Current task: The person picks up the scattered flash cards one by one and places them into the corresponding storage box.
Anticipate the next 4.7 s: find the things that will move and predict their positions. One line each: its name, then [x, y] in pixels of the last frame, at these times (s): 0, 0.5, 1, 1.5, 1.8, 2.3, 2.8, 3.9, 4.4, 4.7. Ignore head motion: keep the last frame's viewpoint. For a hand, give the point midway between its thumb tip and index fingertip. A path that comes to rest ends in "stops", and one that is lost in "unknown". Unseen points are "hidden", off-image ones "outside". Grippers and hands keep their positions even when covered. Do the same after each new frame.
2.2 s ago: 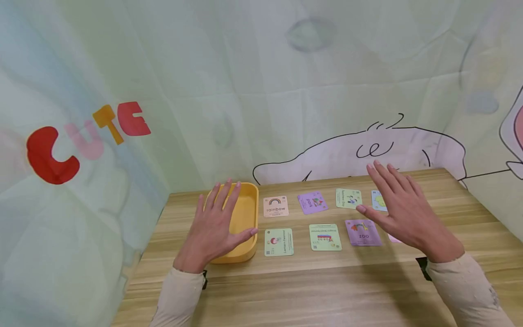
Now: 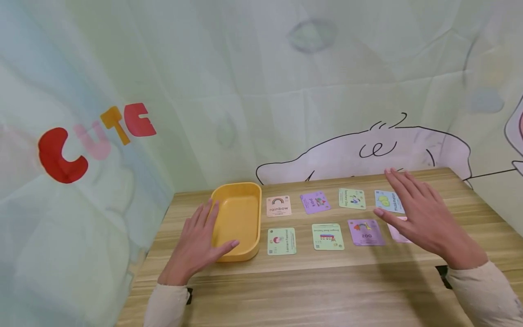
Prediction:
left hand: [218, 220] [212, 226] [211, 230] unknown

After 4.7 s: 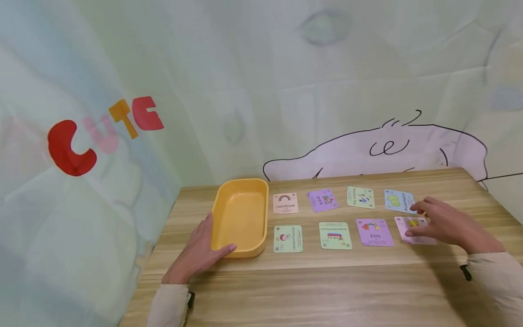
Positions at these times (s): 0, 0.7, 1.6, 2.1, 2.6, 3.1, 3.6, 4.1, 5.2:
right hand: [395, 222] [394, 225] [394, 233] [396, 229] [398, 227] [399, 226] stops

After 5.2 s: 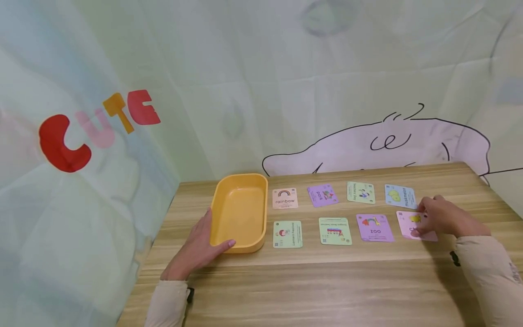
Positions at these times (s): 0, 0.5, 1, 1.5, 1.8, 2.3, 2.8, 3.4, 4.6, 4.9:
pink chick flash card: [417, 226] [418, 226] [417, 225] [417, 225] [418, 226] [417, 225] [416, 224] [417, 225] [415, 214] [414, 211]
right hand: [404, 222] [403, 221] [402, 221] [401, 220] [403, 221] [401, 219] [399, 218] [401, 218] [402, 208] [401, 205]

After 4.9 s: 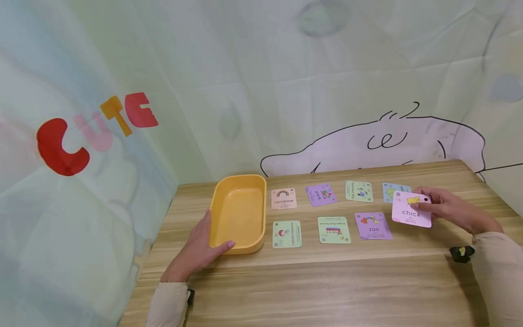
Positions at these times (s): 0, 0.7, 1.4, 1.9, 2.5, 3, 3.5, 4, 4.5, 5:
pink chick flash card: [412, 209] [401, 203] [387, 199] [377, 197] [364, 196] [348, 196] [334, 196] [322, 197] [312, 199] [302, 200]
right hand: [399, 203] [388, 197] [374, 194] [366, 193] [353, 192] [338, 191] [325, 192] [313, 193] [302, 195] [293, 196]

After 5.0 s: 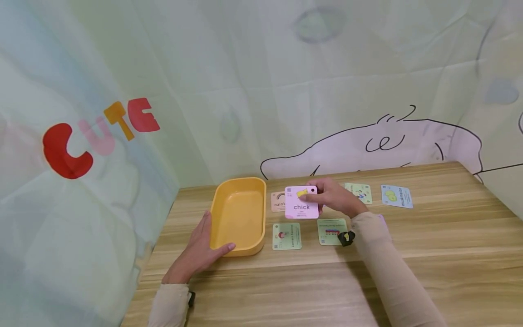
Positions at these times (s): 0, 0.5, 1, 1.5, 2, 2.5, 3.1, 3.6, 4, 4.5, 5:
pink chick flash card: [302, 202] [294, 204] [286, 205] [282, 206] [277, 207] [272, 208] [267, 210] [263, 211] [260, 212] [256, 214] [253, 215]
right hand: [293, 198] [286, 200] [278, 201] [273, 202] [268, 204] [263, 205] [258, 206] [254, 208] [251, 208] [247, 210] [243, 212]

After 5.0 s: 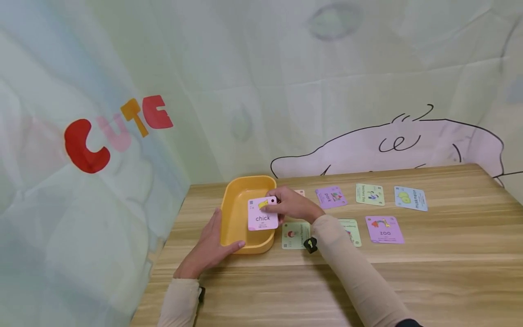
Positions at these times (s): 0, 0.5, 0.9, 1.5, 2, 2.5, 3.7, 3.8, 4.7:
pink chick flash card: [263, 213] [260, 214] [258, 215] [256, 214] [252, 213] [251, 214] [252, 216] [251, 216] [247, 232]
right hand: [254, 209] [250, 211] [249, 212] [247, 211] [244, 210] stops

